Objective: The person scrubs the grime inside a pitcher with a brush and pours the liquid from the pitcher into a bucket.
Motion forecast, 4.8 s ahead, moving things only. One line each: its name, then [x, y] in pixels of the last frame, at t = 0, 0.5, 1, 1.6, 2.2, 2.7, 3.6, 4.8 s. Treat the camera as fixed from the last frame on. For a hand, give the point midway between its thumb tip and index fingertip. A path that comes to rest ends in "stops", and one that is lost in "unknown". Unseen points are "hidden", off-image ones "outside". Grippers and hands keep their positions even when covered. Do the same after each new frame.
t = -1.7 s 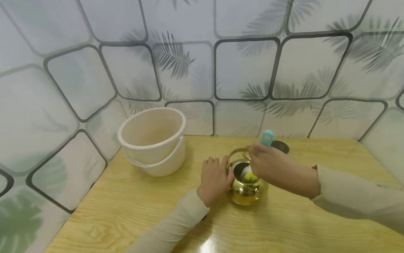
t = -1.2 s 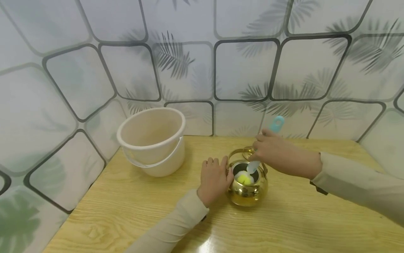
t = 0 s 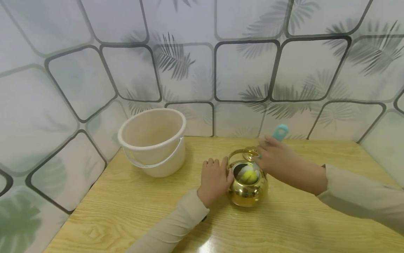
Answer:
yellow sponge brush with light blue handle: [263, 155] [270, 151] [280, 148] [289, 157] [293, 166] [293, 160] [314, 166] [318, 164]
right hand: [264, 158] [269, 154] [277, 153] [288, 158] [289, 164] [291, 158] [313, 165] [329, 165]

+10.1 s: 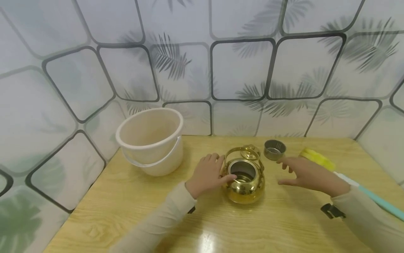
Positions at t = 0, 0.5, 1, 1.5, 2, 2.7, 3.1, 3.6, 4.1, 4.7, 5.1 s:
gold metal pitcher: [244, 183] [244, 183] [244, 183] [244, 184] [244, 183] [241, 177] [239, 171] [233, 157] [225, 132] [199, 104] [184, 94]
left hand: [229, 167] [227, 176] [229, 179] [232, 181] [232, 181] [230, 175] [229, 171] [226, 156] [216, 131] [190, 109] [176, 99]
right hand: [277, 173] [265, 180] [259, 183] [255, 179] [252, 179] [250, 174] [249, 168] [243, 154] [236, 129] [211, 101] [196, 91]

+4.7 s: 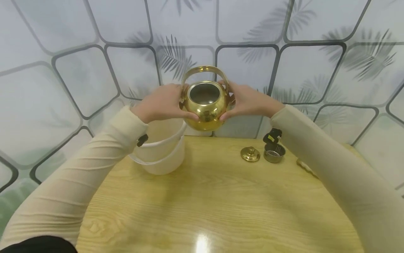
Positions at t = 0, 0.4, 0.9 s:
gold metal pitcher: [205, 105] [190, 95] [174, 92]
left hand: [196, 109] [182, 99] [165, 95]
right hand: [217, 102] [202, 92] [187, 90]

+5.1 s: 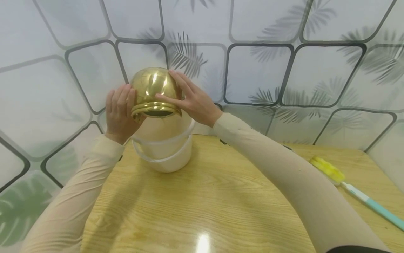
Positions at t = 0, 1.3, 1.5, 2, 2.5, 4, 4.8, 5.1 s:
gold metal pitcher: [155, 92] [152, 93] [152, 94] [150, 96] [148, 92] [149, 99] [147, 96] [146, 95]
left hand: [141, 97] [137, 97] [136, 99] [133, 100] [130, 96] [128, 101] [124, 97] [123, 98]
right hand: [172, 96] [169, 97] [167, 98] [166, 100] [164, 96] [168, 103] [167, 100] [166, 99]

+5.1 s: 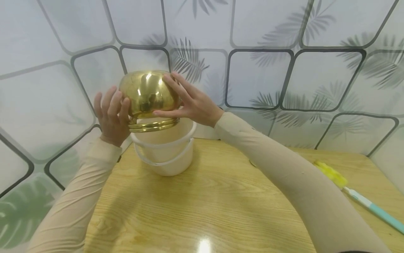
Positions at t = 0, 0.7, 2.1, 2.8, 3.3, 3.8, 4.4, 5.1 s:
gold metal pitcher: [149, 98] [148, 96] [148, 95] [147, 91] [156, 96] [165, 103] [170, 106] [227, 145]
left hand: [127, 101] [123, 98] [123, 96] [121, 94] [136, 97] [154, 104] [160, 108] [217, 144]
right hand: [168, 102] [166, 99] [167, 96] [165, 94] [170, 99] [175, 100] [186, 103] [244, 140]

